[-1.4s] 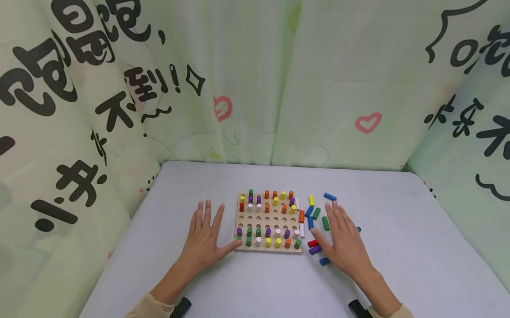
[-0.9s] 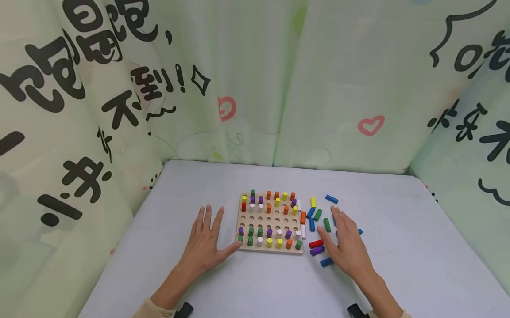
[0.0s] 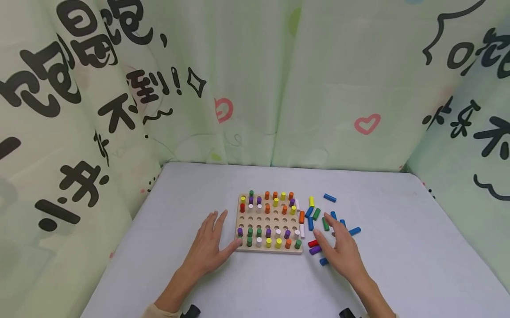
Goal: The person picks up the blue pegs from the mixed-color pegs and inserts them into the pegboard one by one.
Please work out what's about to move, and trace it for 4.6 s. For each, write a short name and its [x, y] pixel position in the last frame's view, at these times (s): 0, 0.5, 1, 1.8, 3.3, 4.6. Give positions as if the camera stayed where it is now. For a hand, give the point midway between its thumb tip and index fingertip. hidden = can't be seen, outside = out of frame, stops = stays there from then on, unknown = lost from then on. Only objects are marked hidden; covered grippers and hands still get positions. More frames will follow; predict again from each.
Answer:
blue peg: [311, 223] [311, 223] [311, 223] [310, 220] [310, 222] [298, 212]
left hand: [241, 224] [246, 222] [247, 227] [249, 236] stops
right hand: [324, 220] [320, 221] [319, 220] [316, 219] [317, 223] [305, 215]

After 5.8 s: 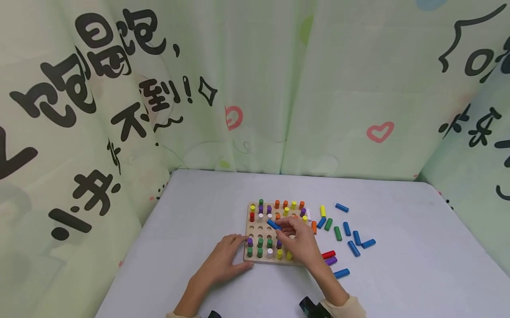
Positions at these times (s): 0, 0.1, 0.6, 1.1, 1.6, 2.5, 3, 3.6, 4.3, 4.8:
blue peg: [273, 224] [273, 225] [267, 224] [261, 225] [256, 226] [252, 225] stops
right hand: [282, 226] [281, 226] [275, 225] [270, 226] [266, 225] [261, 219] [262, 221] [274, 220] [296, 213] [314, 208]

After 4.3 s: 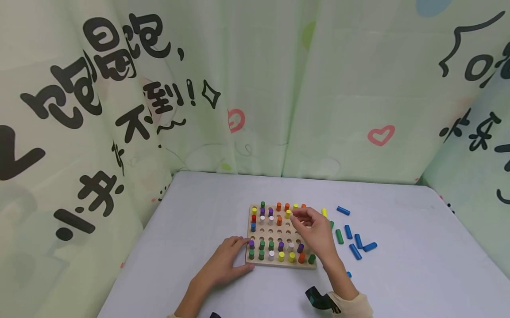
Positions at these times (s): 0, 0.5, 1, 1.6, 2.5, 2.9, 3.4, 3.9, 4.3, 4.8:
blue peg: [322, 226] [322, 226] [322, 226] [322, 226] [324, 223] [324, 224] [324, 220] [321, 216] [317, 214] [303, 215]
right hand: [298, 215] [316, 211] [325, 213] [327, 218] [328, 223] [330, 225] [330, 221] [327, 216] [322, 215] [309, 215]

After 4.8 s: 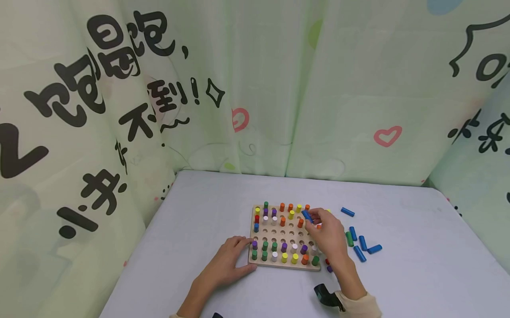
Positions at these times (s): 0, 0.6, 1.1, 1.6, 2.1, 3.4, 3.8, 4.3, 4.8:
blue peg: [308, 216] [287, 219] [273, 226] [268, 229] stops
right hand: [313, 216] [293, 220] [281, 226] [276, 227] [273, 224] [303, 243] [319, 253] [338, 261] [349, 267]

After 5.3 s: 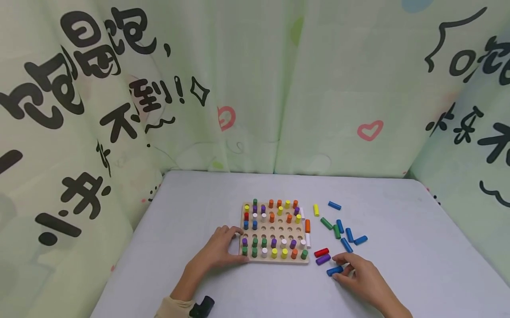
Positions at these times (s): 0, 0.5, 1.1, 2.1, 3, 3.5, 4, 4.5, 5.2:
blue peg: [335, 270] [334, 270] [325, 259] [305, 239] [280, 232] [273, 227] [268, 227] stops
right hand: [336, 265] [337, 267] [329, 258] [310, 238] [286, 231] [279, 227] [275, 226] [274, 224] [273, 221]

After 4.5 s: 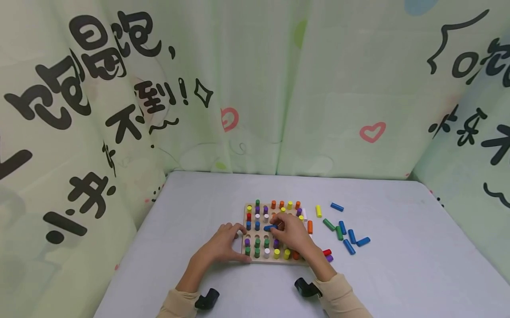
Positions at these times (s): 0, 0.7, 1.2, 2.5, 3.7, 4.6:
right hand: [276, 225] [275, 221] [279, 224] [312, 231] [346, 242] [356, 247]

